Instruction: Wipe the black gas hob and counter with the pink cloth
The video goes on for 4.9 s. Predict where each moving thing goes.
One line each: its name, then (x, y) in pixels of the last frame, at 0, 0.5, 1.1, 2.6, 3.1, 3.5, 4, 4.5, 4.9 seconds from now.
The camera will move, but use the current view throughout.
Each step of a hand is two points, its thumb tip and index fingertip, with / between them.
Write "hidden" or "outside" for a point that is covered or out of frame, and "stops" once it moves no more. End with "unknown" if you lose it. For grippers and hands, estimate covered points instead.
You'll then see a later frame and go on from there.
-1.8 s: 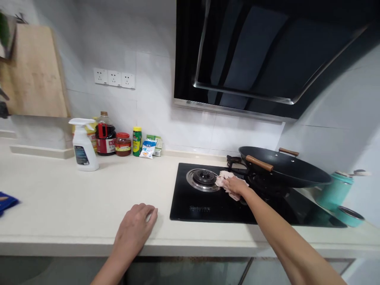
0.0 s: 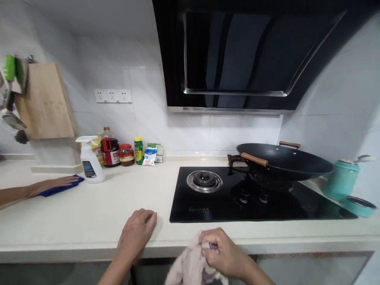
pink cloth: (195, 265) (258, 227) (182, 229) (305, 234) (237, 228) (169, 236) (194, 213) (208, 215) (217, 212)
left hand: (154, 214)/(155, 219) (156, 215)/(156, 220) (156, 209)/(157, 216) (154, 210)/(154, 211) (158, 211)/(157, 211) (156, 210)/(156, 211) (152, 210)/(154, 212) (156, 215)/(159, 214) (222, 222)/(218, 200)
right hand: (207, 254)/(214, 257) (265, 220)/(275, 232) (186, 228)/(188, 229) (324, 244)/(317, 231) (245, 229)/(243, 222) (176, 244)/(178, 228) (199, 204)/(199, 196) (226, 203)/(222, 198) (289, 205)/(286, 208)

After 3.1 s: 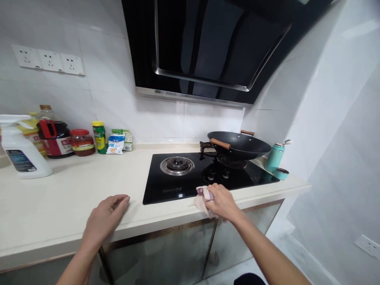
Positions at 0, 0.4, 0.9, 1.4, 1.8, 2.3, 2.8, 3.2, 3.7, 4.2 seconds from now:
pink cloth: (204, 201) (142, 219) (167, 194) (180, 195) (188, 191) (199, 169) (221, 166) (215, 167) (184, 153) (159, 161)
left hand: (128, 199)/(127, 200) (126, 198)/(126, 200) (121, 199)/(123, 201) (127, 203)/(129, 202) (192, 198)/(189, 182) (198, 158)/(198, 155) (228, 167)/(227, 162) (220, 166)/(220, 163) (187, 153)/(185, 150) (163, 158)/(159, 157)
right hand: (210, 201)/(209, 196) (149, 224)/(151, 211) (172, 186)/(172, 179) (196, 183)/(192, 180) (242, 179)/(240, 181) (243, 179)/(243, 184) (245, 180)/(243, 184) (244, 181)/(243, 186) (245, 184)/(245, 186) unknown

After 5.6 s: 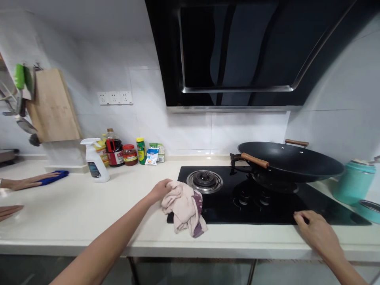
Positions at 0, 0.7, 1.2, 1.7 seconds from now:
pink cloth: (185, 207) (178, 186) (188, 170) (182, 177)
left hand: (179, 184)/(176, 182) (177, 182)/(177, 176) (195, 169)/(191, 164) (189, 179)/(186, 174)

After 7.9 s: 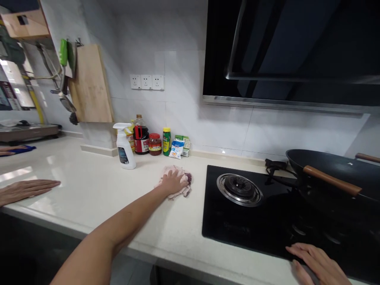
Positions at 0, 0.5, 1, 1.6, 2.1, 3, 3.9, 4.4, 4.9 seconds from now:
pink cloth: (178, 181) (177, 242) (98, 229) (119, 235) (203, 262) outside (291, 282) outside outside
left hand: (188, 182)/(184, 176) (183, 256)/(188, 235) (82, 254)/(103, 213) (116, 255)/(125, 229) (199, 276)/(209, 251) outside/(272, 283) (202, 226)/(196, 221) (202, 225)/(196, 220) (203, 226)/(198, 219)

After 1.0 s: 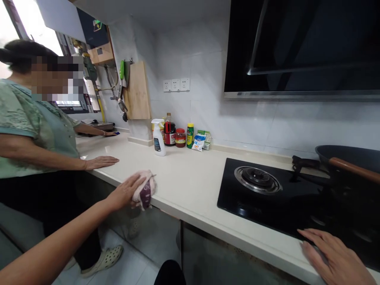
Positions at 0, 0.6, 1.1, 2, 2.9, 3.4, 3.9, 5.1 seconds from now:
pink cloth: (143, 189) (157, 194) (216, 223) (269, 251) (297, 254) outside outside (279, 191)
left hand: (135, 202)/(146, 180) (155, 206)/(160, 191) (213, 231)/(221, 217) (260, 257)/(270, 236) (216, 196)/(212, 194) (216, 196)/(212, 194) (217, 196)/(214, 193) (212, 196)/(212, 197)
right hand: (307, 250)/(300, 234) (304, 241)/(297, 232) (303, 236)/(297, 231) (266, 270)/(266, 232) (301, 276)/(293, 241) outside outside (281, 184)/(280, 178)

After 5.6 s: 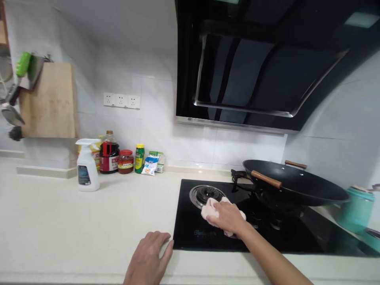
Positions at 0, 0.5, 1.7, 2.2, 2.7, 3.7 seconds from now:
pink cloth: (218, 215) (189, 204) (199, 232) (205, 240) (186, 244) (185, 228)
left hand: (171, 241)/(171, 240) (169, 239)/(167, 237) (168, 237)/(167, 237) (171, 238)/(170, 234) (173, 256)/(172, 238) (169, 248)/(168, 231)
right hand: (209, 216)/(213, 206) (179, 208)/(184, 199) (213, 204)/(208, 201) (213, 221)/(217, 214) (186, 219)/(188, 213) (193, 247)/(197, 226)

